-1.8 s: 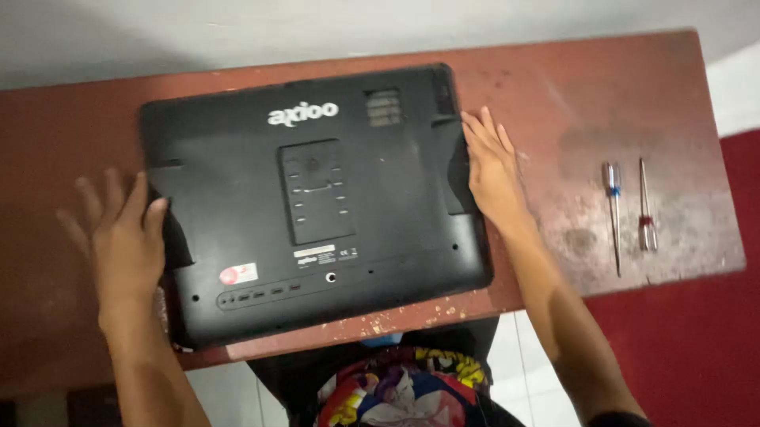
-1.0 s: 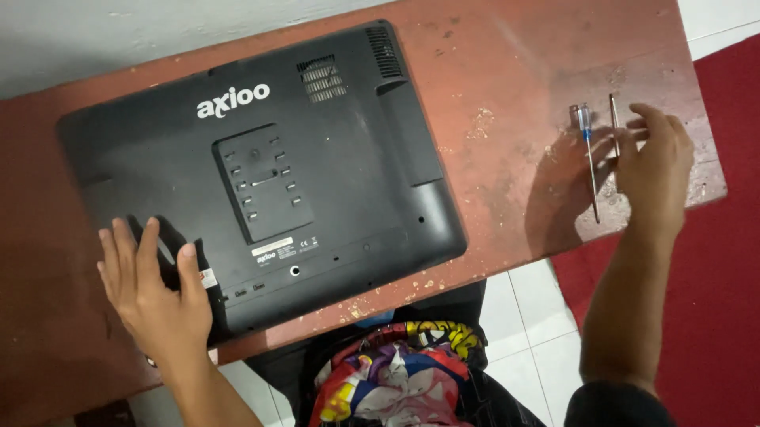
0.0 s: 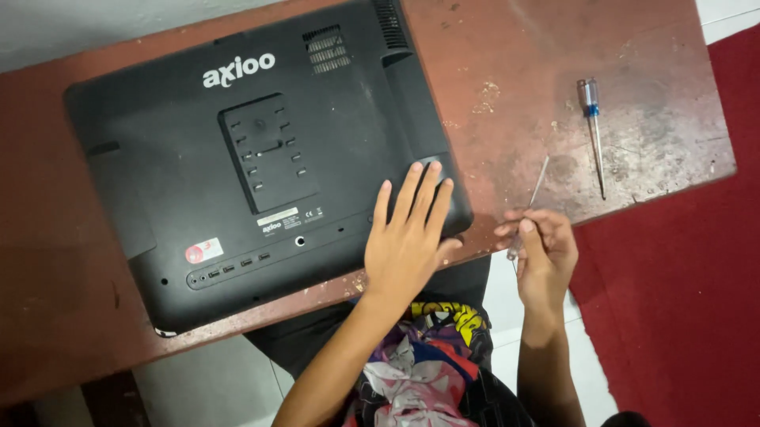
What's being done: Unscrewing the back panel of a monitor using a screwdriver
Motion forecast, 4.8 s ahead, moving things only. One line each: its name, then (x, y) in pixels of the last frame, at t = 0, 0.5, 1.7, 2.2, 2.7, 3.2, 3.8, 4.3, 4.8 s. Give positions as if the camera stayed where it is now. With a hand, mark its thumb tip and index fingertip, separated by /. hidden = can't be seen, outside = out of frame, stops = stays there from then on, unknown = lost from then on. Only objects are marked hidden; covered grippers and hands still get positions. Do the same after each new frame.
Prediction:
screwdriver with clear and red handle: (528, 209) (524, 167) (513, 149) (507, 152) (499, 154) (507, 149) (518, 141) (525, 135) (518, 130)
left hand: (460, 243)/(451, 180) (392, 252)/(330, 212) (386, 256)/(332, 256) (181, 352)/(172, 343) (62, 333)/(80, 306) (50, 332)/(74, 302) (50, 327)/(70, 299) (131, 271)/(109, 253) (146, 260)/(132, 235)
right hand: (529, 224)/(532, 215) (529, 182)/(522, 169) (506, 172)/(508, 163) (499, 173)/(502, 158) (497, 175)/(493, 160) (501, 171)/(500, 156) (510, 166)/(514, 149) (501, 161)/(512, 139) (494, 158)/(506, 134)

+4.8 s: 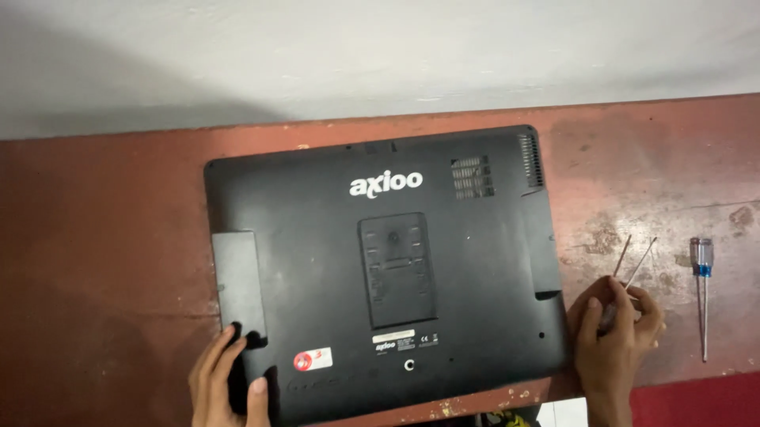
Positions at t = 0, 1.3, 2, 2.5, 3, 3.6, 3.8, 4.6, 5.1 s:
left hand: (256, 376)/(242, 340) (282, 373)/(262, 332) (306, 378)/(263, 343) (299, 374)/(263, 341) (299, 375)/(262, 343) (297, 377)/(253, 351) (290, 378)/(256, 355) (284, 376)/(261, 353) (280, 367)/(258, 345)
right hand: (597, 304)/(613, 283) (518, 389)/(549, 296) (506, 363)/(539, 297) (513, 346)/(536, 294) (517, 343)/(535, 294) (517, 341)/(538, 302) (512, 362)/(546, 305) (494, 400)/(543, 321) (492, 394)/(551, 317)

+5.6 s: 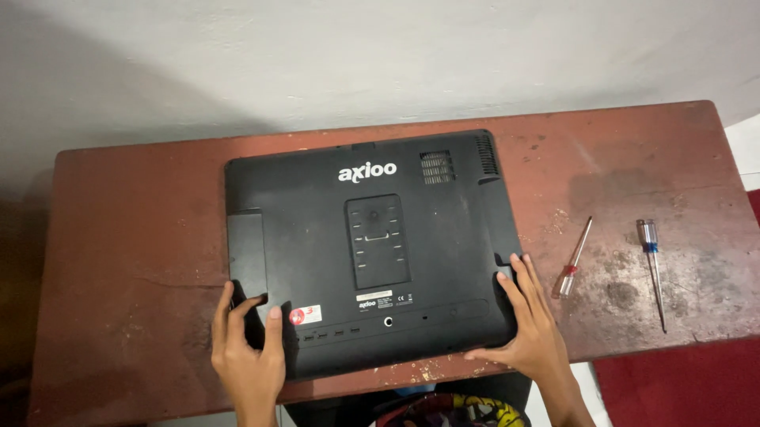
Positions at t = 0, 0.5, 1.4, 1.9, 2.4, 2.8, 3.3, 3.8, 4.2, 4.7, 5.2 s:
left hand: (273, 309)/(259, 297) (271, 309)/(259, 297) (255, 312)/(255, 297) (265, 304)/(260, 293) (260, 303)/(256, 297) (258, 301)/(255, 297) (264, 309)/(257, 292) (278, 317)/(259, 293) (276, 317)/(260, 295) (275, 318)/(260, 297) (268, 321)/(257, 303)
right hand: (464, 355)/(501, 274) (462, 355)/(500, 272) (542, 306)/(538, 290) (539, 320)/(532, 300) (546, 312)/(539, 307) (541, 307)/(538, 304) (503, 334)/(538, 292) (473, 354)/(499, 267) (473, 354)/(492, 266) (474, 362)/(494, 273) (470, 371)/(492, 282)

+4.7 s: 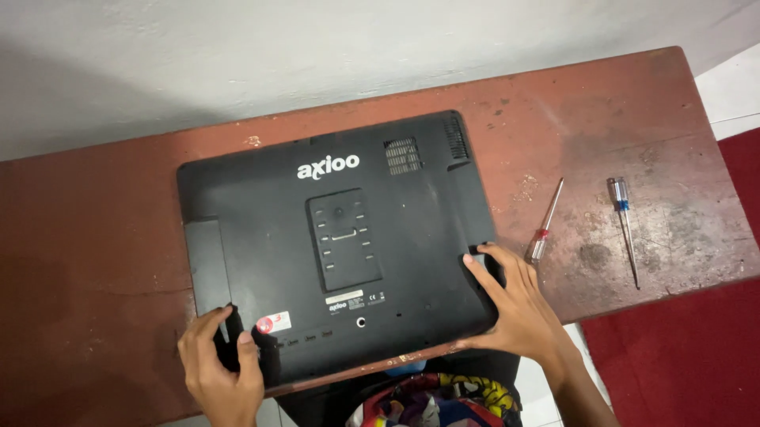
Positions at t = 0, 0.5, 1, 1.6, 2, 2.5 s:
left hand: (243, 332)/(227, 311) (236, 336)/(224, 317) (237, 342)/(222, 323) (229, 340)/(221, 321) (227, 335)/(221, 317) (222, 331)/(218, 312)

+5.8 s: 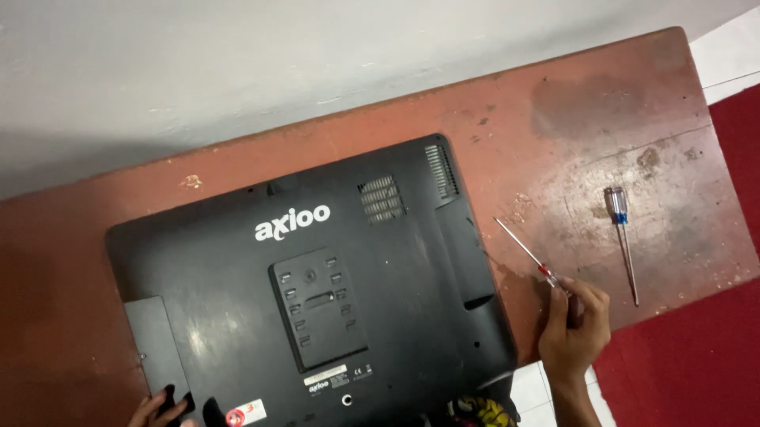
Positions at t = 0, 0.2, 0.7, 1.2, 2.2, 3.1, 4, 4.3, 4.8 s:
screwdriver with clear and red handle: (537, 262) (541, 259) (566, 231) (559, 169) (530, 216) (533, 234) (548, 259) (541, 272) (538, 254)
left hand: (191, 426)/(189, 390) (188, 408)/(182, 401) (195, 403)/(183, 399) (199, 393)/(185, 392) (186, 397)/(181, 400) (183, 400)/(177, 395) stops
right hand: (563, 288)/(568, 281) (574, 281)/(581, 276) (622, 222)/(625, 201) (593, 136)/(595, 112) (562, 180)/(546, 199) (542, 216)/(525, 233) (539, 245)/(539, 244) (526, 263)/(517, 270) (531, 228)/(522, 244)

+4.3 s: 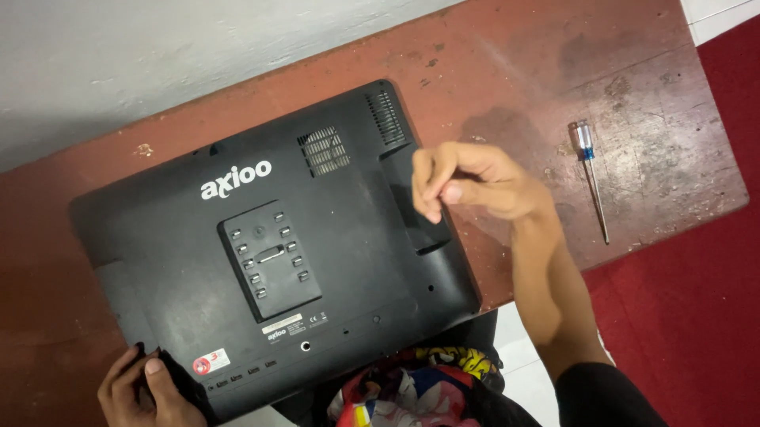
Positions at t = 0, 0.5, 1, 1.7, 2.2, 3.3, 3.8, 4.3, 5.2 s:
screwdriver with clear and red handle: (439, 196) (448, 181) (455, 184) (457, 176) (447, 190) stops
right hand: (444, 195)/(435, 203) (450, 160)/(447, 179) (459, 180)/(459, 176) (469, 160)/(453, 190) (451, 179)/(441, 199) (450, 181)/(444, 185) (458, 176)/(442, 201) (455, 180)/(456, 181) (455, 179)/(437, 199)

